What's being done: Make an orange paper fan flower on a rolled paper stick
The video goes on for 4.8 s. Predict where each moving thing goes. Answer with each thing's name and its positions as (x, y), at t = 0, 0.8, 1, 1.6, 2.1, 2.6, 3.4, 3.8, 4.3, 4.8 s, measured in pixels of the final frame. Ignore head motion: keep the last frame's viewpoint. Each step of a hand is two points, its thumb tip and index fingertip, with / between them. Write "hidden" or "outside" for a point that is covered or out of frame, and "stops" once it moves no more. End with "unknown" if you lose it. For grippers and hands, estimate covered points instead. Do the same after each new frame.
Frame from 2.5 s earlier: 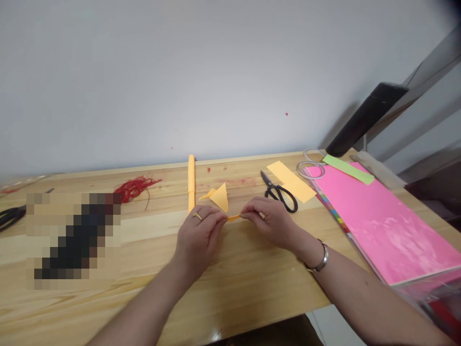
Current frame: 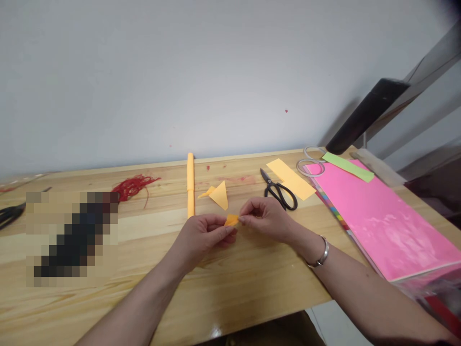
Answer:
left hand: (237, 227)/(238, 226) (234, 223)/(233, 231) (232, 224)/(231, 234) (233, 226)/(231, 234) (232, 224)/(232, 232) (233, 222)/(232, 230) (236, 228)/(237, 236) (236, 227)/(237, 235) (237, 225)/(237, 235) (233, 223)/(233, 231)
right hand: (241, 219)/(242, 221) (239, 219)/(241, 211) (240, 219)/(240, 213) (239, 220)/(239, 214) (238, 214)/(245, 219) (238, 216)/(247, 219) (238, 222)/(241, 226) (233, 226)/(243, 231) (234, 224)/(244, 231) (239, 217)/(245, 224)

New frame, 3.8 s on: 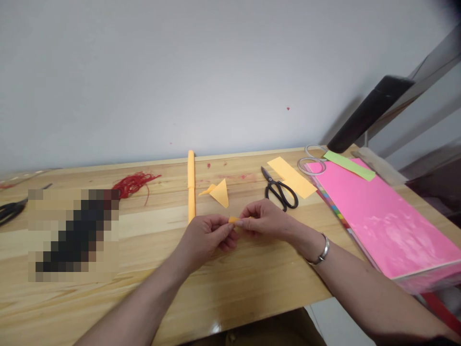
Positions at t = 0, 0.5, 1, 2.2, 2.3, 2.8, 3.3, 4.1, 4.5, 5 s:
left hand: (236, 225)/(238, 233) (237, 223)/(238, 233) (234, 221)/(233, 229) (233, 220)/(233, 229) (232, 220)/(233, 229) (234, 221)/(234, 231) (236, 223)/(239, 225) (237, 222)/(238, 224) (236, 222)/(239, 226) (232, 219)/(237, 222)
right hand: (234, 223)/(243, 229) (235, 221)/(244, 229) (240, 215)/(246, 222) (239, 213)/(245, 220) (240, 212)/(246, 219) (239, 219)/(238, 216) stops

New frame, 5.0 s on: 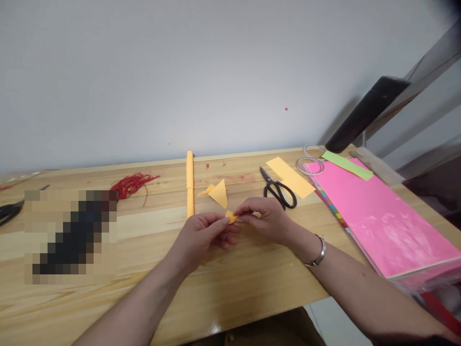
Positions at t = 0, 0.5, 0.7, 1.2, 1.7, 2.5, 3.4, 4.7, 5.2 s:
left hand: (230, 219)/(236, 222) (234, 222)/(238, 224) (234, 222)/(236, 226) (229, 219)/(227, 214) (226, 220)/(229, 214) (226, 220)/(228, 213) (228, 222)/(233, 216) (223, 221)/(228, 219) (232, 224)/(235, 219)

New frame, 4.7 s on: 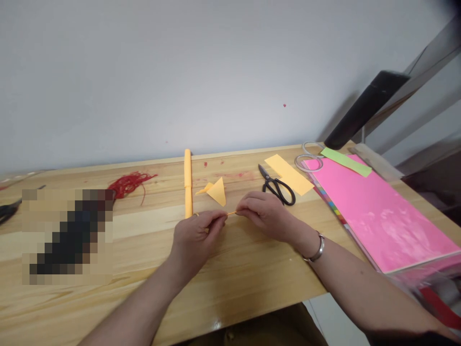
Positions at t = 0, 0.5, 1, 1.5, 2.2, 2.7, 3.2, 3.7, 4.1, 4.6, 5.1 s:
small folded orange paper piece: (231, 213) (234, 220) (232, 208) (230, 216) (227, 217) (225, 216) (229, 224) (228, 202) (213, 182) stops
flat orange paper triangle: (218, 191) (218, 191) (218, 191) (218, 191) (218, 191) (218, 191) (218, 191) (218, 191) (218, 191) (217, 190) (236, 200)
left hand: (221, 219)/(226, 217) (230, 222)/(233, 217) (225, 215)/(225, 222) (232, 218)/(235, 218) (232, 219)/(236, 219) (229, 218)/(234, 219) (238, 225)/(242, 227) (240, 230)/(240, 240) (237, 231)/(238, 238) (192, 201)/(192, 186) (192, 209)/(194, 188)
right hand: (241, 209)/(238, 214) (242, 212)/(238, 219) (241, 204)/(236, 199) (233, 214)/(236, 219) (234, 215)/(242, 223) (236, 203)/(235, 213) (234, 210)/(238, 215) (241, 187)/(253, 197) (229, 184)/(224, 177) (213, 195)/(214, 177) (238, 195)/(234, 191)

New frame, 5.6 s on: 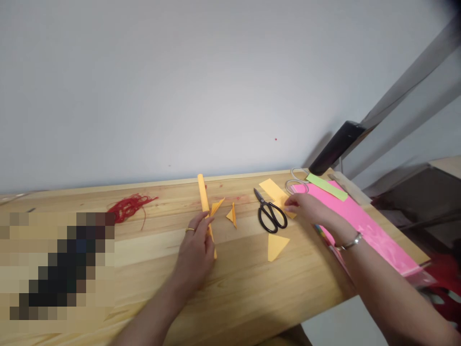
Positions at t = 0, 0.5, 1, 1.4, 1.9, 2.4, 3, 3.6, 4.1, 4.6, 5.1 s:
orange paper rectangle: (280, 198) (273, 193) (272, 192) (271, 188) (280, 190) (226, 237) (219, 224) (222, 229) (224, 231) (224, 234) (228, 237)
left hand: (207, 236)/(214, 219) (209, 235)/(217, 223) (217, 240)/(226, 232) (219, 240)/(229, 238) (218, 237)/(226, 231) (213, 227)/(230, 231) (225, 239)/(230, 231) (222, 233)/(225, 226) (227, 235)/(227, 233) (219, 229)/(225, 228) (220, 232)/(227, 230)
right hand: (287, 208)/(286, 210) (275, 195)/(279, 196) (276, 193)/(279, 195) (278, 194)/(277, 194) (284, 185)/(282, 187) (250, 244)/(238, 242) (228, 232)/(232, 233) (230, 227)/(232, 228) (232, 224)/(233, 224) (231, 227)/(233, 226) (231, 226)/(228, 227)

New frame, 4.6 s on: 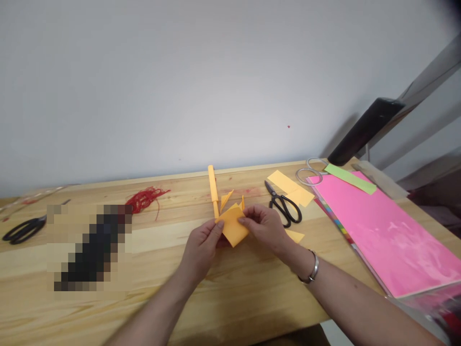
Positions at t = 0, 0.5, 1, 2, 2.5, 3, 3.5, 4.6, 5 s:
orange paper rectangle: (233, 226) (236, 229) (237, 231) (239, 235) (244, 257) (234, 226) (236, 229) (238, 229) (219, 212)
left hand: (226, 221)/(234, 221) (228, 224)/(235, 222) (230, 223)/(236, 226) (232, 227)/(233, 236) (239, 250)/(240, 263) (231, 230)/(232, 244) (231, 231)/(229, 250) (235, 232)/(234, 241) (220, 217)/(224, 223)
right hand: (240, 219)/(241, 219) (239, 218)/(237, 219) (239, 217)/(239, 220) (239, 221)/(239, 225) (239, 240)/(240, 246) (234, 228)/(234, 224) (248, 206)/(246, 216) (249, 204)/(254, 217) (280, 205)/(278, 204)

